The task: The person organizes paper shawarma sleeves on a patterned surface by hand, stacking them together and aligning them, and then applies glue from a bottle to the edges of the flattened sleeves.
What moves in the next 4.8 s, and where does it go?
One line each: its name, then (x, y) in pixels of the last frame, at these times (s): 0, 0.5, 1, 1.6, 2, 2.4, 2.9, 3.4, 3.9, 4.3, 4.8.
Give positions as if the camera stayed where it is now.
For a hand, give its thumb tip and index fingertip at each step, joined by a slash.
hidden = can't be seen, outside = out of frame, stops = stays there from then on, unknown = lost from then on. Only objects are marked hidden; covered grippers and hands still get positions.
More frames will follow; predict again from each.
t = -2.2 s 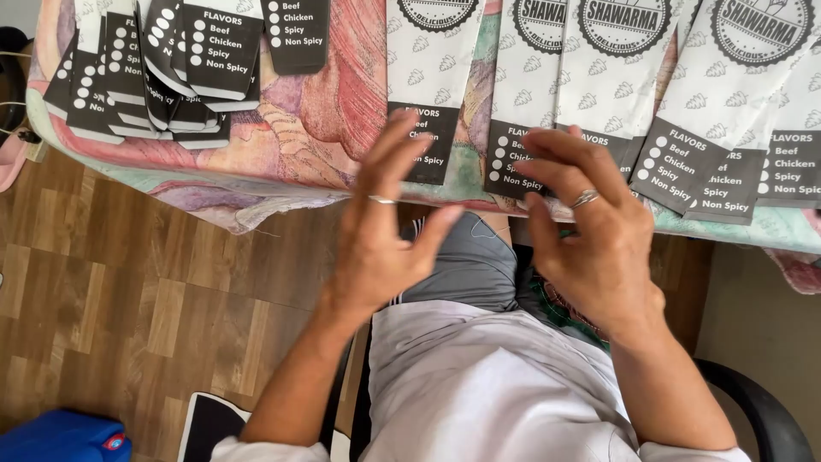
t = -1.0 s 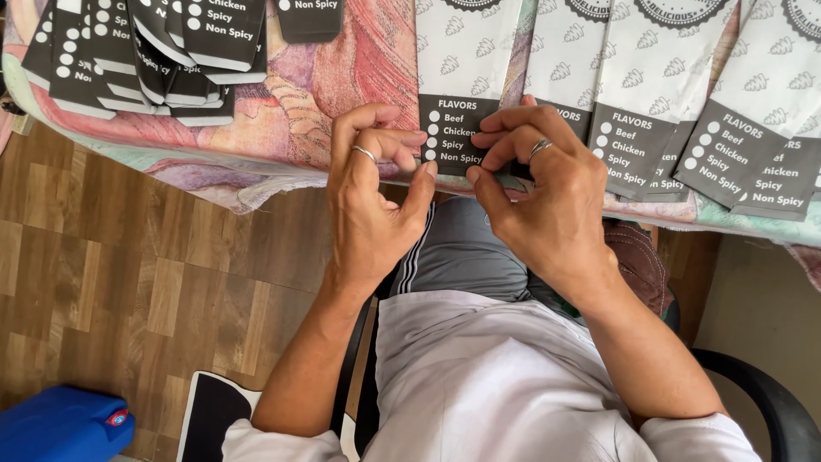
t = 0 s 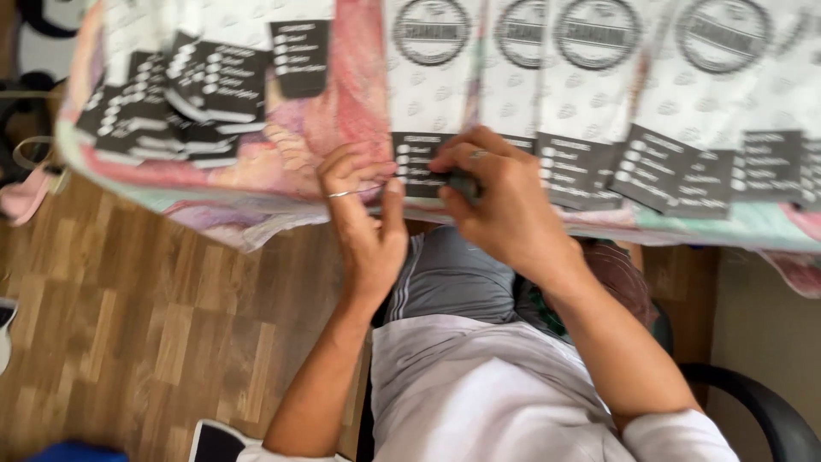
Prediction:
stack of paper shawarma sleeves: (593, 83) (593, 83) (680, 81) (645, 66) (613, 62) (588, 62) (587, 57) (586, 69) stops
left hand: (390, 180)/(373, 162) (409, 188)/(402, 169) (393, 115)/(378, 69) (582, 106)/(517, 20) (641, 60)/(564, 1) (618, 48)/(531, 16) (592, 67)/(520, 25) (613, 341)/(618, 314) (571, 298)/(579, 280) (528, 281)/(562, 259) (558, 262)/(523, 281)
right hand: (448, 187)/(432, 169) (446, 188)/(432, 164) outside (704, 126)/(757, 66) (669, 60)/outside (664, 62)/(703, 72) (665, 35)/outside (687, 323)/(676, 287) (594, 307)/(598, 293) (601, 296)/(622, 281) (576, 287)/(590, 288)

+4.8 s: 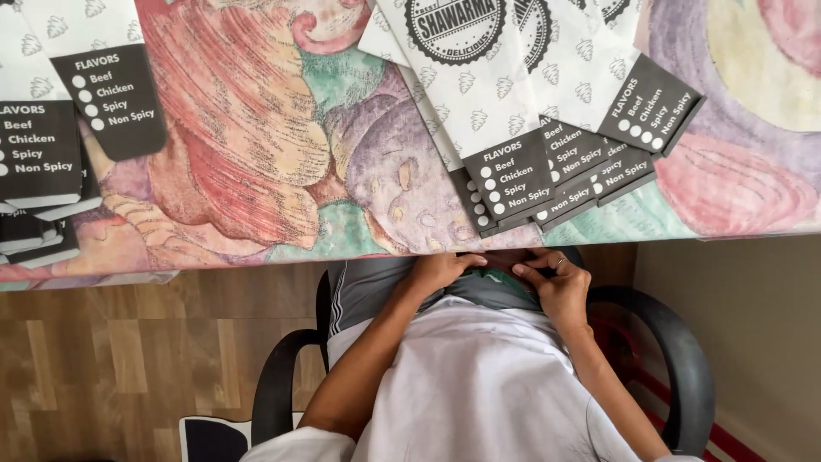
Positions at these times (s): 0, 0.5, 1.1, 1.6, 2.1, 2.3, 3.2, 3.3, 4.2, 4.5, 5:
stack of paper shawarma sleeves: (494, 77) (494, 77) (494, 77) (496, 64) (497, 61) (470, 75) (381, 80) (376, 81) (449, 117) (466, 86) (479, 81)
left hand: (492, 251)/(464, 264) (482, 266)/(477, 255) (487, 254)/(479, 213) (464, 183)/(427, 123) (482, 187)/(441, 120) (487, 177)/(444, 107) (412, 134)/(371, 39) (416, 137)/(373, 35) (371, 126)/(225, 25) (362, 134)/(258, 3) (380, 145)/(309, 62)
right hand: (513, 267)/(526, 266) (527, 277)/(532, 258) (687, 205)/(708, 169) (668, 155)/(681, 137) (559, 88)/(611, 11) (496, 104)/(555, 61) (570, 99)/(557, 91) (587, 118)/(542, 116) (631, 97)/(669, 79) (706, 96)/(741, 14) (726, 89)/outside

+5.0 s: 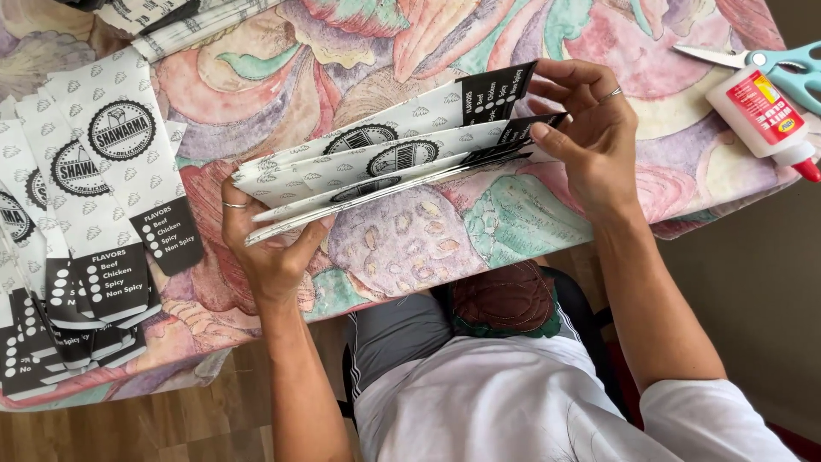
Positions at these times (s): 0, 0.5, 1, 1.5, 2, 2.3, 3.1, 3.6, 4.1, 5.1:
stack of paper shawarma sleeves: (398, 160) (385, 173) (386, 174) (388, 176) (389, 180) stops
left hand: (330, 214)/(274, 176) (331, 213)/(259, 157) (333, 220)/(258, 160) (329, 217)/(260, 159) (329, 222)/(258, 158) (327, 215)/(259, 158) (326, 218)/(263, 161) (333, 214)/(273, 160) stops
right hand: (530, 128)/(550, 70) (533, 108)/(541, 106) (527, 124)/(531, 108) (519, 147)/(528, 142) (503, 178)/(512, 143) (523, 138)/(527, 134) (502, 133)/(512, 113) (506, 117)/(505, 115) (530, 113)/(524, 108) (515, 128)/(492, 104)

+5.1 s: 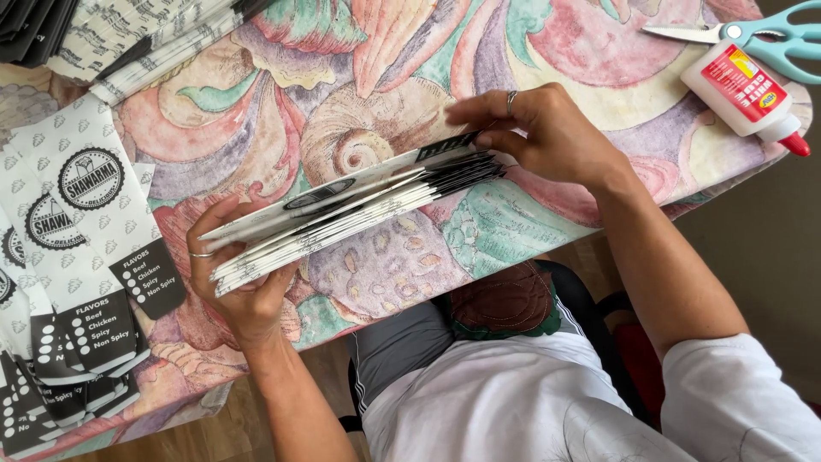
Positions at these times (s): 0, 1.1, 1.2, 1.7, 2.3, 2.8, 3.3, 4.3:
right hand: (478, 136)/(450, 114) (504, 143)/(508, 132) (495, 150)/(498, 138) (500, 155)/(501, 147) (509, 160)/(505, 158) (484, 196)/(492, 157) (489, 183)/(491, 150) (496, 165)/(498, 149)

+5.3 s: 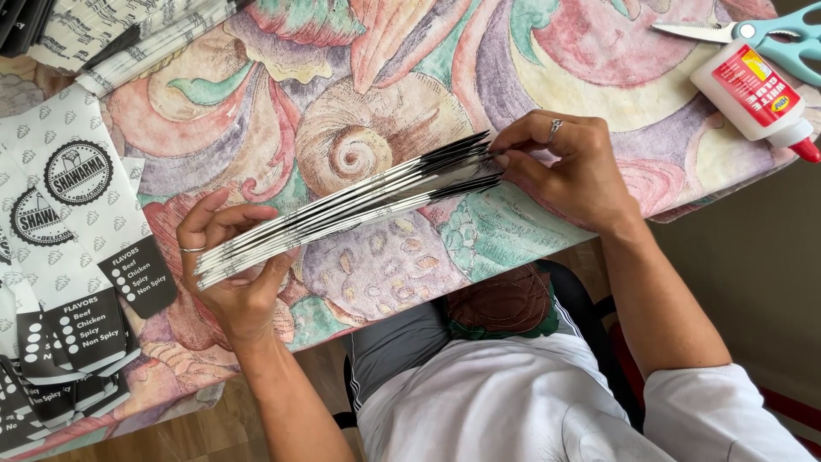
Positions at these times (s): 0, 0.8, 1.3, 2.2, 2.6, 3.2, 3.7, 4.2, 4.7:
stack of paper shawarma sleeves: (349, 209) (348, 209) (350, 217) (428, 408) (423, 417) (417, 428) (413, 458) (408, 446) (406, 251)
left hand: (295, 232)/(217, 193) (295, 230)/(222, 192) (305, 246)/(223, 202) outside/(292, 314) outside (365, 403)/(348, 402) (487, 430)/(467, 361) (455, 367)/(437, 373) (281, 302)/(218, 264)
right hand: (498, 159)/(494, 149) (501, 162)/(498, 147) (473, 190)/(468, 130) (601, 303)/(641, 201) (598, 432)/(605, 395) (648, 279)/(661, 263) (496, 393)/(479, 367) (511, 419)/(450, 308) (598, 165)/(623, 124)

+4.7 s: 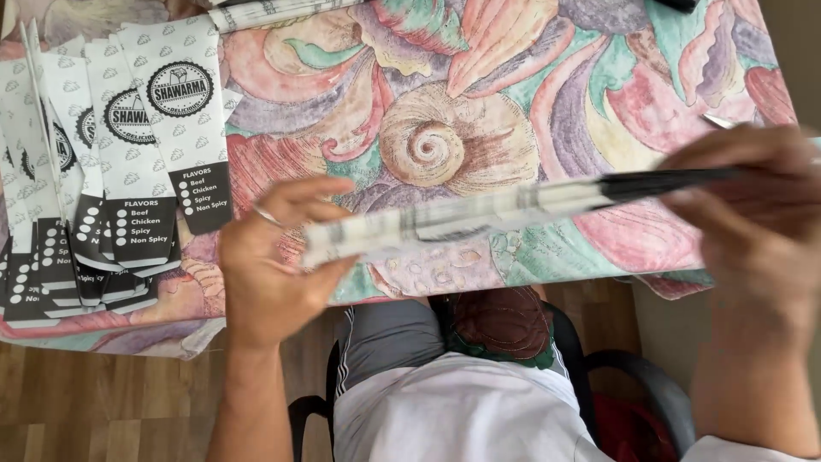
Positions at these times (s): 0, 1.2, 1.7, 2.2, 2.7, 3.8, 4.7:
stack of paper shawarma sleeves: (513, 212) outside outside outside hidden hidden hidden
tapered paper shawarma sleeve: (189, 124) (189, 124) (194, 125) (207, 139) (304, 168) (404, 165) (419, 165)
left hand: (362, 242)/(338, 187) (231, 176)/(206, 164) (195, 179)/(167, 153) (242, 187)/(206, 154) (319, 207)/(289, 187) (436, 287)/(427, 273) (430, 269)/(427, 270)
right hand: (666, 196)/(697, 167) (677, 44)/(690, 33) unknown

